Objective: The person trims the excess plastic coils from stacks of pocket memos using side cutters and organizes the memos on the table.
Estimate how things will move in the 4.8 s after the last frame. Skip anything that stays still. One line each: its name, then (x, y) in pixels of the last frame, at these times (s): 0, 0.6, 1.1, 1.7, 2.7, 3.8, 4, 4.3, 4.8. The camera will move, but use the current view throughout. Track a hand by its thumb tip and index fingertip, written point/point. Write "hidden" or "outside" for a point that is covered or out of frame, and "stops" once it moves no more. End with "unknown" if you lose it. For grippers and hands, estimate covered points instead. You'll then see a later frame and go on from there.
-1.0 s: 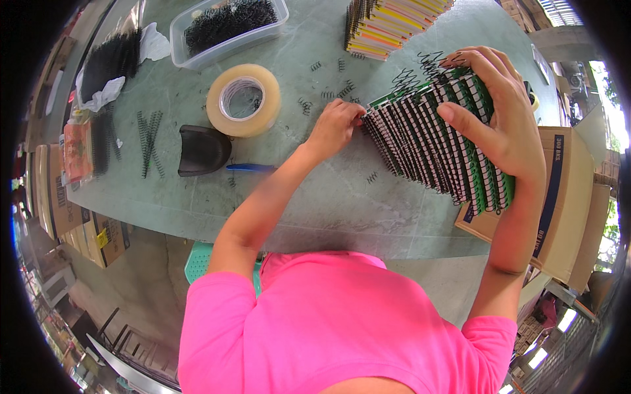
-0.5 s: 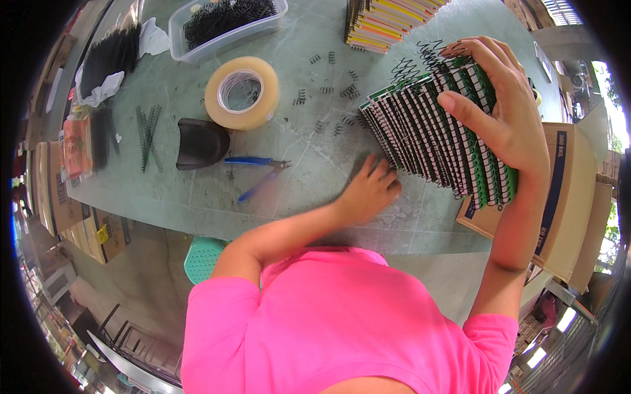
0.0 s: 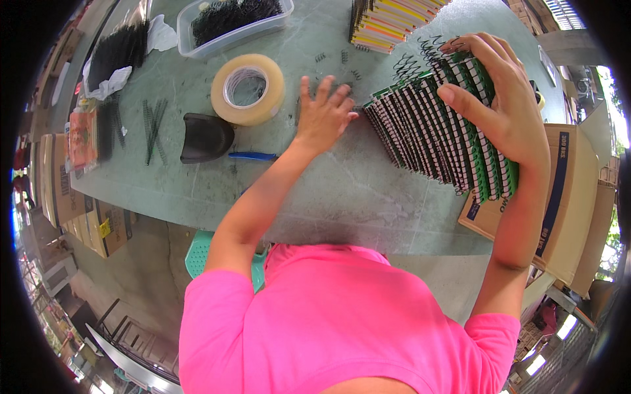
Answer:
blue-handled side cutters: (258, 157) (258, 157) (258, 157) (246, 171) (342, 138) (345, 149) (349, 131) (292, 204) (263, 36)
bunch of small black coil clippings: (335, 85) (333, 39) hidden hidden hidden hidden hidden hidden hidden
left hand: (354, 120)/(348, 98) (357, 65)/(360, 50) outside (262, 184)/(278, 153) (353, 120)/(360, 133) (361, 127)/(362, 133) (357, 141)/(348, 132) (296, 204)/(297, 192) (284, 43)/(274, 41)
right hand: (442, 92)/(457, 48) (447, 97)/(459, 53) (447, 96)/(461, 55) (452, 87)/(458, 47) (455, 83)/(459, 49) (454, 80)/(459, 45) (455, 79)/(459, 47) (455, 80)/(459, 48) (451, 84)/(458, 47)

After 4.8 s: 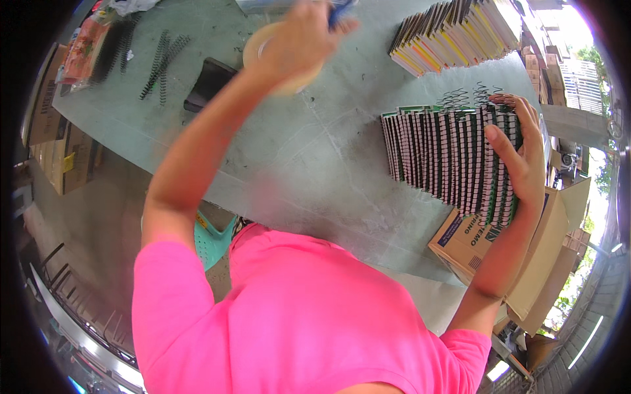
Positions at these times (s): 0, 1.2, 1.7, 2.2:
blue-handled side cutters: (337, 14) (361, 147) (361, 149) (364, 145)
left hand: (339, 29)/(327, 24) (367, 130)/(367, 143) (372, 128)/(372, 142) (371, 126)/(378, 140)

